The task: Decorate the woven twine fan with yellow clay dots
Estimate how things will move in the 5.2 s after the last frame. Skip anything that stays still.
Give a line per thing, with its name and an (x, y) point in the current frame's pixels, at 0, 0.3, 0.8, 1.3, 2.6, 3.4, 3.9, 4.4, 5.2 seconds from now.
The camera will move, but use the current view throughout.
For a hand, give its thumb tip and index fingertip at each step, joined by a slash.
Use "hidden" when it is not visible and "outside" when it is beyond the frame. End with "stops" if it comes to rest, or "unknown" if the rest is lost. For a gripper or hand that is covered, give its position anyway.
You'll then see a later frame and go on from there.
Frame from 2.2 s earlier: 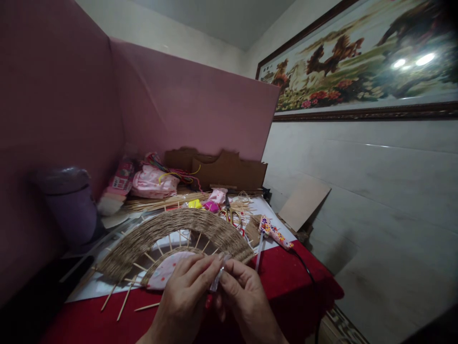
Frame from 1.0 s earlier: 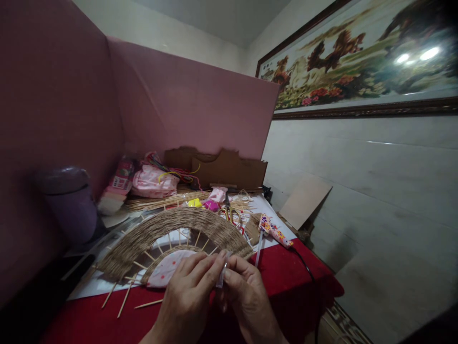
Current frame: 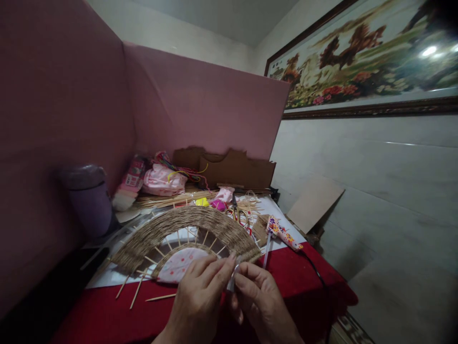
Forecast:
woven twine fan: (186, 241) (186, 241) (186, 241) (186, 241) (186, 241) (187, 241) (188, 236) (140, 174) (182, 218)
bag of magenta clay: (231, 278) (231, 276) (226, 273) (237, 263) (252, 225) (240, 211) (246, 199) (262, 208) (269, 218)
left hand: (226, 284)/(237, 259) (226, 285)/(238, 260) (226, 288)/(237, 261) (229, 287)/(237, 273) (205, 245)/(207, 247) (193, 275)/(200, 255) (191, 266)/(204, 244) (131, 211)/(142, 194) (166, 246)/(161, 229)
right hand: (234, 273)/(231, 286) (235, 275)/(230, 289) (235, 276)/(232, 290) (232, 274)/(232, 281) (252, 238)/(253, 246) (241, 210)/(242, 214) (249, 195)/(248, 199) (270, 213)/(271, 210) (282, 225)/(280, 224)

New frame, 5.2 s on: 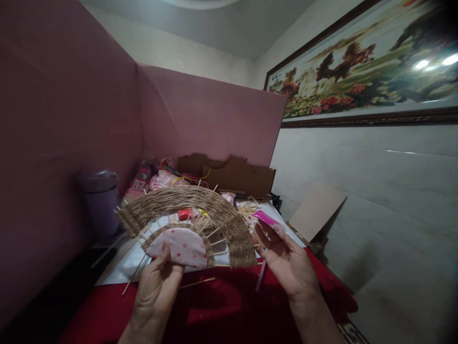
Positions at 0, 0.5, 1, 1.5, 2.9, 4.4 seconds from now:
woven twine fan: (186, 220) (184, 225) (187, 237) (191, 238) stops
bag of magenta clay: (267, 221) (261, 222) (248, 219) (247, 224) (275, 233) (222, 229)
left hand: (170, 246)/(166, 231) (168, 249)/(164, 235) (177, 262)/(179, 249) (185, 266)/(193, 277) (210, 277)/(209, 278) (219, 241)/(219, 246)
right hand: (279, 228)/(277, 227) (271, 229)/(271, 227) (252, 222)/(256, 220) (251, 222)/(257, 223) (280, 232)/(280, 236) (227, 248)/(220, 236)

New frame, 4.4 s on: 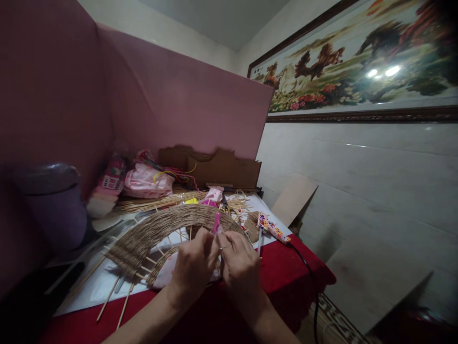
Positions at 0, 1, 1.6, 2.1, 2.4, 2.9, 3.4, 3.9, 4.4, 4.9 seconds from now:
bag of magenta clay: (217, 226) (220, 241) (243, 195) (223, 196) (222, 200) (223, 196) (213, 231) (213, 237) (213, 241) (211, 241)
left hand: (215, 239)/(215, 245) (222, 235)/(218, 235) (221, 233)/(219, 230) (222, 248)/(230, 247) (223, 253)/(231, 254) (222, 254)/(231, 255) (217, 230)/(215, 220) (216, 229)/(216, 236) (217, 228)/(215, 239) (215, 227)/(213, 239)
right hand: (224, 246)/(215, 234) (228, 240)/(219, 236) (253, 195)/(253, 191) (228, 195)/(229, 194) (227, 198)/(226, 197) (228, 193)/(228, 193) (227, 218)/(230, 213) (222, 234)/(218, 228) (220, 241)/(217, 235) (217, 242)/(214, 232)

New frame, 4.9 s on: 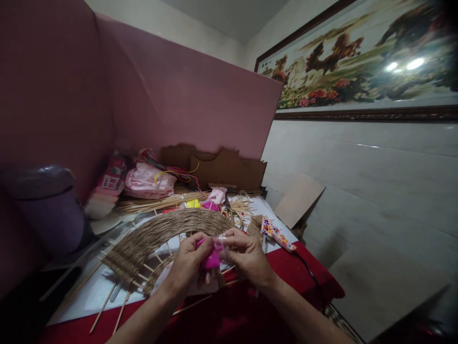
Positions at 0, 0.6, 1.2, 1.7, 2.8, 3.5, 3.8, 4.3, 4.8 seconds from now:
bag of magenta clay: (212, 252) (212, 253) (213, 255) (212, 253) (213, 249) (211, 248) (209, 246) (197, 243) (200, 263)
bag of yellow clay: (192, 204) (192, 204) (192, 204) (192, 204) (192, 204) (192, 204) (191, 201) (224, 183) (238, 249)
left hand: (217, 237)/(214, 249) (215, 233)/(210, 246) (217, 235)/(212, 250) (217, 234)/(211, 247) (223, 244)/(214, 244) (220, 246)/(219, 239) (221, 244)/(216, 243) (210, 243)/(212, 221) (216, 240)/(215, 239)
right hand: (218, 254)/(215, 242) (223, 248)/(220, 250) (222, 254)/(223, 252) (222, 251)/(222, 251) (226, 250)/(219, 252) (194, 203)/(201, 201) (193, 209)/(194, 200) (231, 185)/(229, 184) (238, 252)/(244, 251)

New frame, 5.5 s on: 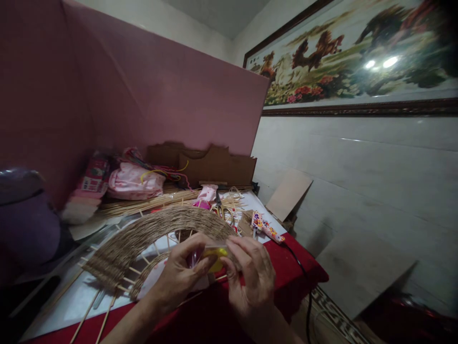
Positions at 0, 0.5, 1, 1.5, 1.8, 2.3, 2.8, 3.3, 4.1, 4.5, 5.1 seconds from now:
bag of magenta clay: (193, 260) (193, 259) (194, 258) hidden hidden hidden hidden hidden (186, 281) (184, 280) (186, 275)
bag of yellow clay: (216, 258) (214, 256) (214, 259) (213, 263) (213, 255) (218, 234) (212, 235) (201, 240) (211, 254) (206, 258) (203, 253)
left hand: (216, 256)/(220, 256) (216, 256)/(218, 259) (216, 254)/(218, 254) (215, 262)/(225, 259) (210, 256)/(220, 245) (213, 256)/(216, 267) (204, 249)/(202, 264) (213, 263)/(210, 277) (211, 247)/(211, 241) (209, 245)/(209, 241) (208, 241)/(206, 240)
right hand: (230, 257)/(225, 242) (234, 255)/(224, 243) (235, 263)/(221, 249) (228, 257)/(230, 265) (230, 255)/(223, 259) (223, 257)/(215, 259) (230, 251)/(224, 255) (218, 253)/(207, 244) (222, 255)/(218, 247) (220, 261)/(212, 256) (216, 261)/(206, 254)

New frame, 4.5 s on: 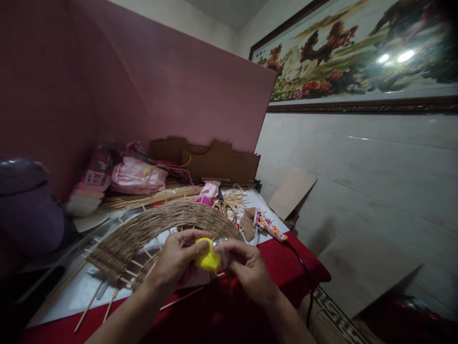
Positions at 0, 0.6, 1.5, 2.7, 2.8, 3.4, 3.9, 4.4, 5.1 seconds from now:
bag of yellow clay: (209, 255) (206, 250) (208, 250) (210, 249) (211, 247) (211, 243) (212, 249) (212, 250) (210, 244)
small piece of yellow clay: hidden hidden hidden (237, 250) (248, 242) (255, 265) (248, 251) (244, 254) (239, 263)
left hand: (212, 242)/(211, 238) (210, 237)/(208, 237) (209, 236)/(207, 236) (210, 236)/(206, 239) (210, 236)/(206, 239) (205, 231)/(202, 232) (210, 237)/(208, 238) (212, 238)/(209, 239) (211, 240)/(207, 234)
right hand: (222, 258)/(214, 253) (218, 258)/(208, 250) (218, 258)/(214, 259) (229, 252)/(230, 255) (241, 242)/(243, 246) (237, 254)/(228, 244) (232, 240)/(227, 253) (225, 241)/(228, 246) (219, 253)/(217, 237)

